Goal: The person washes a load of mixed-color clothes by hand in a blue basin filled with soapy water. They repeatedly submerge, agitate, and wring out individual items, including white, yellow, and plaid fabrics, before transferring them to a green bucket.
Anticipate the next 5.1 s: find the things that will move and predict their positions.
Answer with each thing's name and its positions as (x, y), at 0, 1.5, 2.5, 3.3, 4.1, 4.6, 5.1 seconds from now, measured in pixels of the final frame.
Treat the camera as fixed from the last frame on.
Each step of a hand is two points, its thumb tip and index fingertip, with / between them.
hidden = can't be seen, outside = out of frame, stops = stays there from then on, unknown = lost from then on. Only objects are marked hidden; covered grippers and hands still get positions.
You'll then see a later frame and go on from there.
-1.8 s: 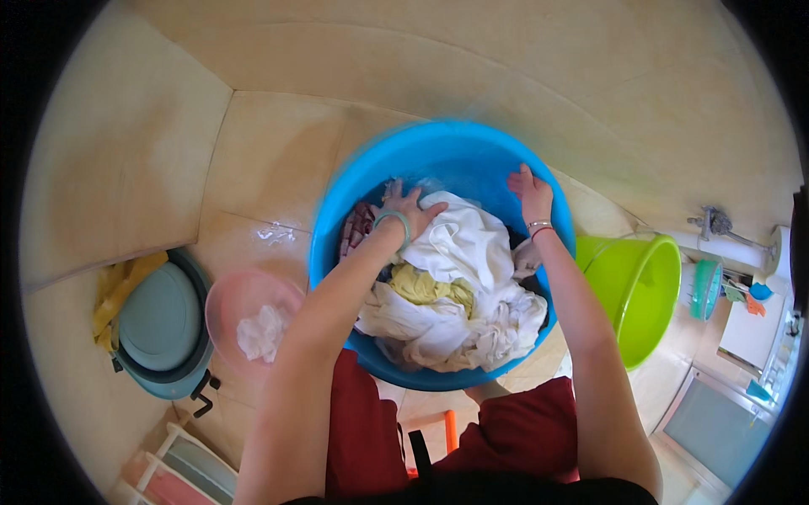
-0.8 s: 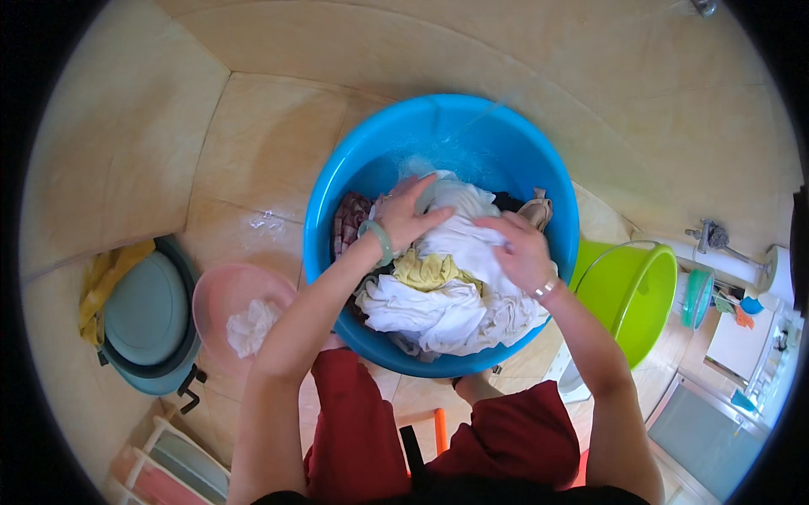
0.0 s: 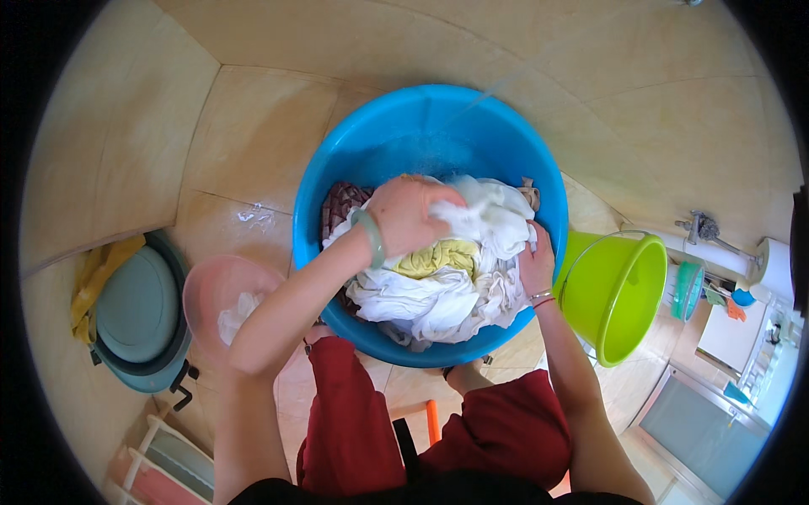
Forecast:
white garment: (480, 212) (428, 158) (429, 167) (446, 176) (434, 166) (428, 182) (443, 184)
left hand: (436, 226)/(456, 208) (414, 179)/(426, 133) (404, 126)/(430, 131) (441, 141)/(440, 143) (428, 152)/(411, 138) (433, 144)/(452, 126) (434, 150)/(438, 155)
right hand: (525, 242)/(527, 221) (437, 184)/(452, 139) (440, 191)/(432, 157) (454, 143)/(461, 141) (445, 156)/(455, 149) (387, 236)/(391, 211) (453, 152)/(454, 154)

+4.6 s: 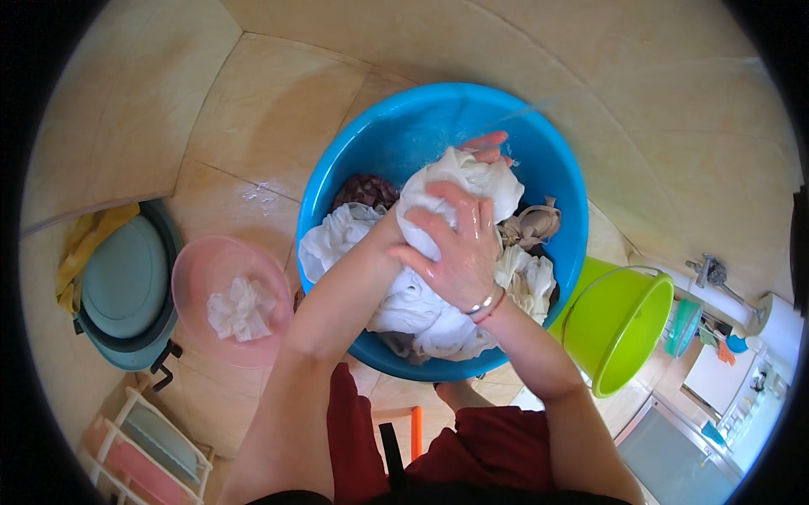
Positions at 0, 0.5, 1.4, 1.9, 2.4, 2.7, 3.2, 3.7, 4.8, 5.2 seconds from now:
white garment: (460, 192) (470, 194) (461, 171) (488, 199) (480, 191) (454, 160) (457, 169) (478, 196) (452, 156) (451, 181)
left hand: (472, 153)/(494, 136) (466, 157)/(470, 162) (463, 145)/(448, 134) (485, 174)/(502, 161) (483, 157)/(483, 159) (440, 178)/(434, 133) (449, 141)/(456, 141) (467, 136)/(489, 150) (438, 173)/(443, 143) (460, 144)/(471, 137)
right hand: (407, 243)/(417, 218) (487, 163)/(488, 165) (478, 160)/(482, 150) (411, 208)/(431, 200) (507, 153)/(506, 158) (486, 172)/(496, 153) (477, 163)/(476, 160) (409, 219)/(425, 202) (464, 171)/(474, 164) (411, 239)/(421, 221)

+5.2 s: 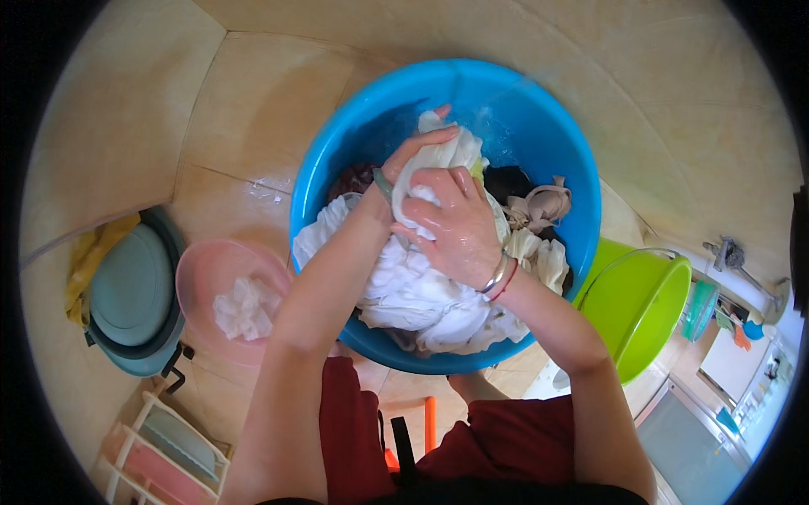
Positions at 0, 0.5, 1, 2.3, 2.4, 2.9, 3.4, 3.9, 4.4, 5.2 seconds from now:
white garment: (442, 164) (458, 180) (458, 138) (528, 189) (523, 193) (531, 199) (543, 210) (534, 213) (531, 243) (531, 266)
left hand: (449, 123)/(461, 115) (450, 127)/(465, 137) (442, 155)/(436, 119) (485, 138)/(503, 138) (495, 165)/(514, 161) (478, 143)/(509, 156) (566, 212)/(565, 190) (567, 284)/(574, 270) (539, 322)/(543, 315) (511, 319)/(516, 316)
right hand: (403, 230)/(411, 210) (431, 162)/(444, 159) (491, 145)/(515, 129) (581, 197)/(586, 168) (582, 169)/(572, 141) (583, 174)/(581, 151) (592, 195)/(556, 165) (565, 179)/(540, 174) (512, 188)/(510, 219) (496, 200)/(501, 231)

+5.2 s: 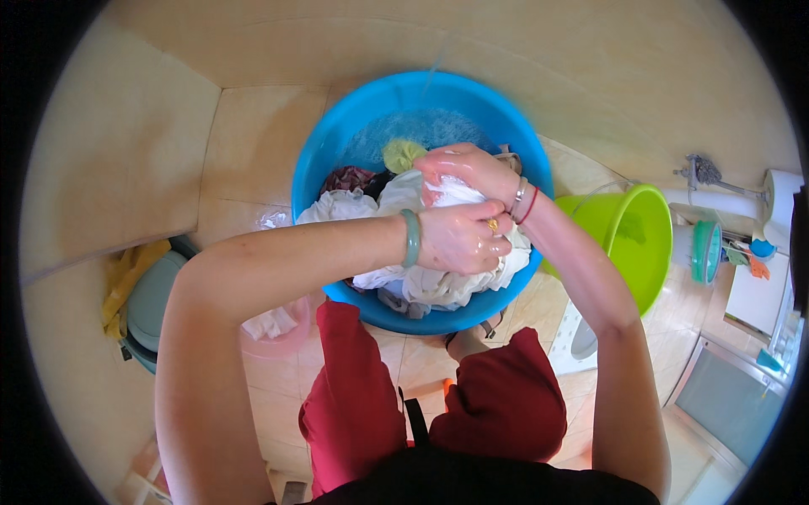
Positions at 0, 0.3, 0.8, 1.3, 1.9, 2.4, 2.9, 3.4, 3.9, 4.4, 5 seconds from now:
white garment: (459, 197) (476, 185) (473, 188) (586, 223) (628, 265) (611, 271) hidden hidden hidden hidden hidden
thin white garment: (354, 208) (354, 208) (354, 208) (354, 208) (354, 208) (354, 208) (392, 162) (441, 135) (401, 155) (416, 152) (403, 134)
left hand: (470, 256)/(473, 251) (480, 192)/(495, 180) (436, 129)/(460, 141) (568, 186)/(562, 171) (634, 254)/(629, 222) (524, 214)/(512, 178) (405, 141)/(387, 131) (369, 138)/(373, 103) (406, 167)/(410, 142) (420, 146)/(414, 136) (379, 124)/(383, 122)
right hand: (421, 157)/(434, 180) (482, 122)/(455, 138) (518, 186)/(498, 153) (590, 244)/(609, 177) (628, 277)/(621, 264) (568, 243)/(560, 233) (432, 211)/(450, 158) (518, 142)/(525, 111) (414, 166)/(413, 142) (433, 161)/(439, 153) (418, 131)/(416, 123)

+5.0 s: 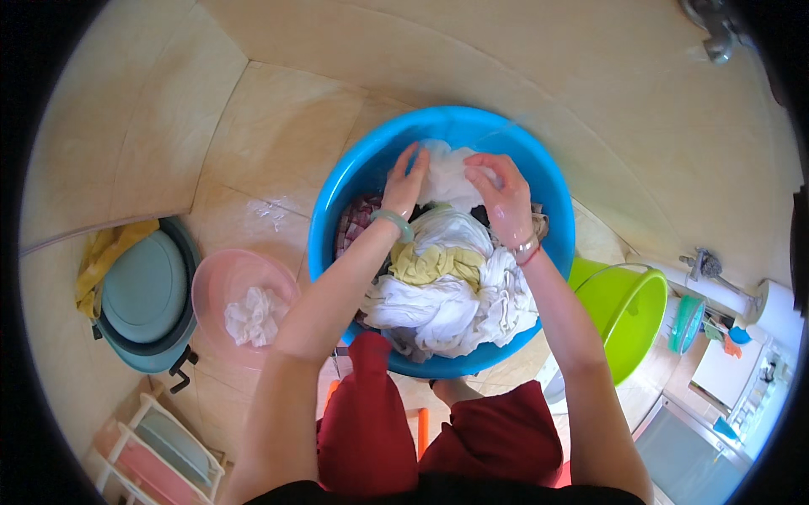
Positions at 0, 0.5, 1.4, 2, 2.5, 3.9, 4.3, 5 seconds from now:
thin white garment: (449, 174) (463, 206) (458, 178) (448, 180) (449, 198) (440, 178) (446, 183) (456, 201)
left hand: (423, 153)/(421, 148) (456, 156)/(480, 171) (444, 174)/(426, 147) (432, 162)/(431, 155) (452, 157)/(467, 162) (434, 171)/(424, 157) (448, 152)/(452, 139) (467, 172)/(467, 178)
right hand: (468, 177)/(467, 167) (404, 258)/(411, 230) (483, 178)/(501, 166) (460, 175)/(466, 170) (406, 239)/(415, 222) (463, 179)/(468, 172) (433, 226)/(436, 217) (444, 208)/(455, 210)

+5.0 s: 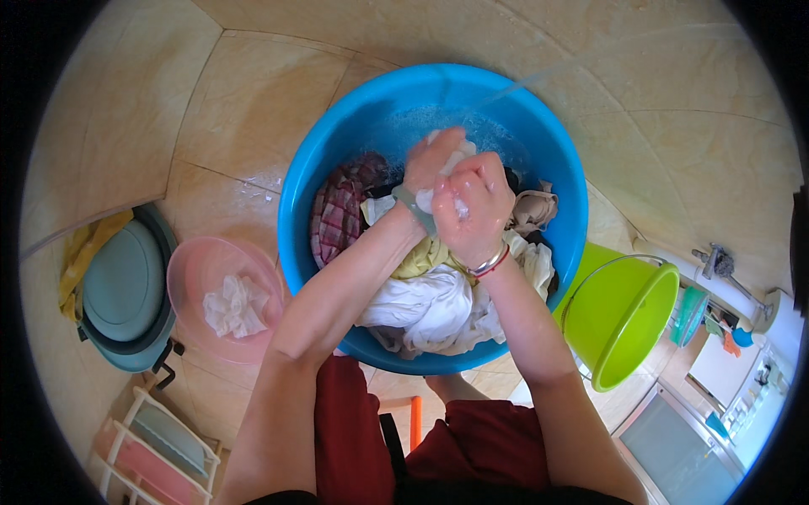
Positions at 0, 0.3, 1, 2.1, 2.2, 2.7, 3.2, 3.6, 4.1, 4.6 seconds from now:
thin white garment: (453, 177) (465, 183) (436, 146) (453, 179) (456, 182) (440, 154) (437, 154) (463, 184) (466, 201) (480, 176)
left hand: (466, 142)/(465, 150) (443, 136)/(447, 150) (431, 139)/(416, 124) (461, 135)/(463, 138) (451, 132)/(453, 136) (427, 145)/(411, 135) (432, 115)/(453, 121) (461, 122)/(487, 152) (453, 149)/(458, 160) (480, 185)/(494, 126)
right hand: (437, 187)/(450, 189) (489, 149)/(491, 156) (459, 152)/(468, 148) (449, 165)/(464, 169) (469, 149)/(476, 155) (457, 156)/(474, 156) (427, 199)/(433, 187) (396, 229)/(415, 224) (478, 164)/(486, 170) (518, 195)/(526, 165)

